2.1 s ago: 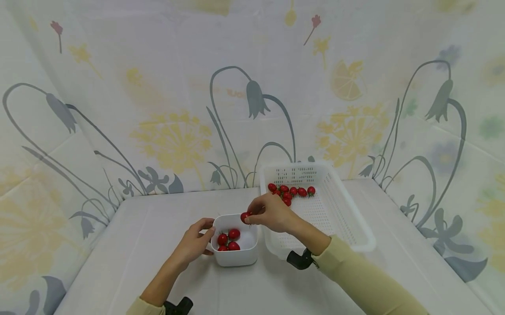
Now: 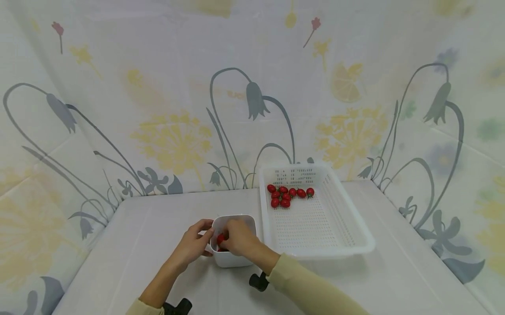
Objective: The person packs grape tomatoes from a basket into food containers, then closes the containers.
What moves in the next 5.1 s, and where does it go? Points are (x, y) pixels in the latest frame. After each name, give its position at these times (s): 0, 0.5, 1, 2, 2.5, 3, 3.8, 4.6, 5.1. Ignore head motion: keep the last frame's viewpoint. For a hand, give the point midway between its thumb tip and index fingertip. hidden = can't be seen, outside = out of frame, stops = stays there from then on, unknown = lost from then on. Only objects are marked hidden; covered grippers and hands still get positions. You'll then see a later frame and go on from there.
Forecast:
right hand: (225, 242) (227, 244) (233, 241) (254, 220) (270, 207) (282, 197) (289, 200) (286, 204) (285, 208)

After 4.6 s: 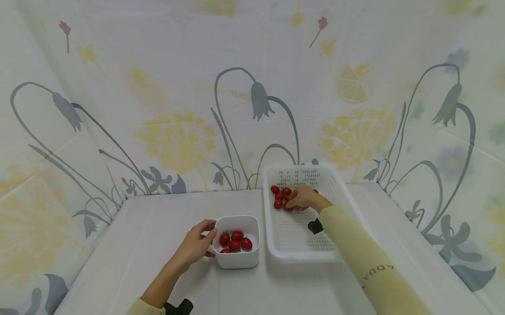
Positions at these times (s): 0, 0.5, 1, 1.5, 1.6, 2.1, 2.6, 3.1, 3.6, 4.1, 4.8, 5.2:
red grape tomato: (288, 207) (288, 210) (288, 211) (285, 212) (285, 213) (279, 213) (277, 213) (277, 213) (273, 215) (261, 221) (235, 234) (228, 240)
right hand: (290, 205) (288, 209) (289, 210) (287, 211) (286, 212) (281, 213) (280, 213) (280, 212) (276, 215) (263, 223) (237, 236) (228, 241)

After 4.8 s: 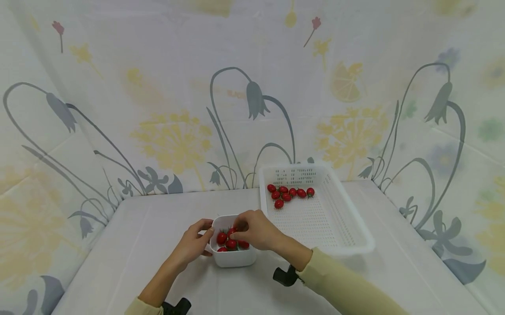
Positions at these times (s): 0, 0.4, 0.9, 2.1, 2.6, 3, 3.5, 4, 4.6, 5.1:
red grape tomato: (232, 233) (225, 238) (222, 239) (220, 244) stops
right hand: (234, 234) (225, 240) (222, 241) (224, 239) (231, 233) (242, 224) (262, 218) (279, 207) (288, 200) (287, 201)

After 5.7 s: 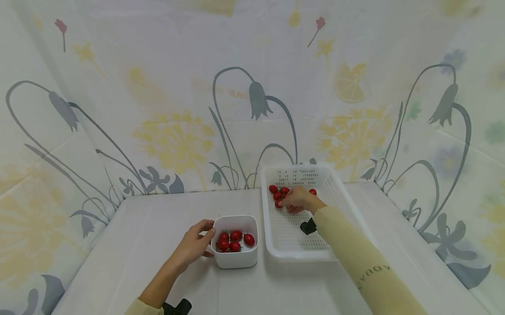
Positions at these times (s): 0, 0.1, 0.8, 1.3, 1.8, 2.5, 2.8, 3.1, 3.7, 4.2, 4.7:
red grape tomato: (279, 204) (279, 204) (277, 207) (276, 208) (275, 210) (275, 211) (272, 213) (265, 214) (246, 224) (233, 231) (230, 232)
right hand: (284, 204) (283, 204) (277, 205) (277, 207) (276, 207) (277, 210) (274, 211) (267, 214) (247, 224) (233, 229) (231, 230)

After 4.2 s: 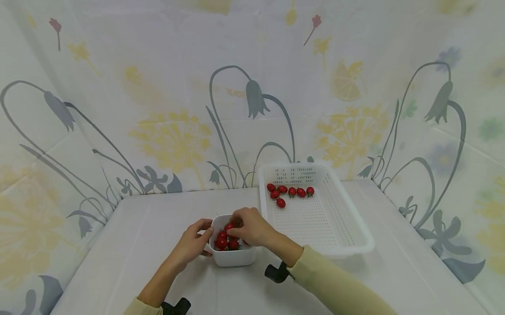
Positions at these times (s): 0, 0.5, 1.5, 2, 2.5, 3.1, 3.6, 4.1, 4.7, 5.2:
red grape tomato: (230, 229) (227, 231) (228, 236) hidden hidden (231, 240) stops
right hand: (230, 228) (229, 229) (231, 235) (231, 237) (232, 231) (243, 221) (265, 208) (288, 196) (289, 201) (285, 202)

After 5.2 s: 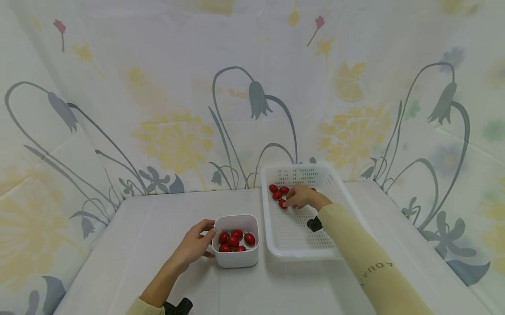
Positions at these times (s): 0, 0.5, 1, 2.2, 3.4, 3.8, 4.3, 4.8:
red grape tomato: (282, 204) (282, 205) (282, 206) (279, 207) (278, 208) (276, 210) (264, 214) (246, 222)
right hand: (287, 203) (284, 204) (283, 205) (281, 207) (280, 208) (278, 209) (268, 216) (248, 224)

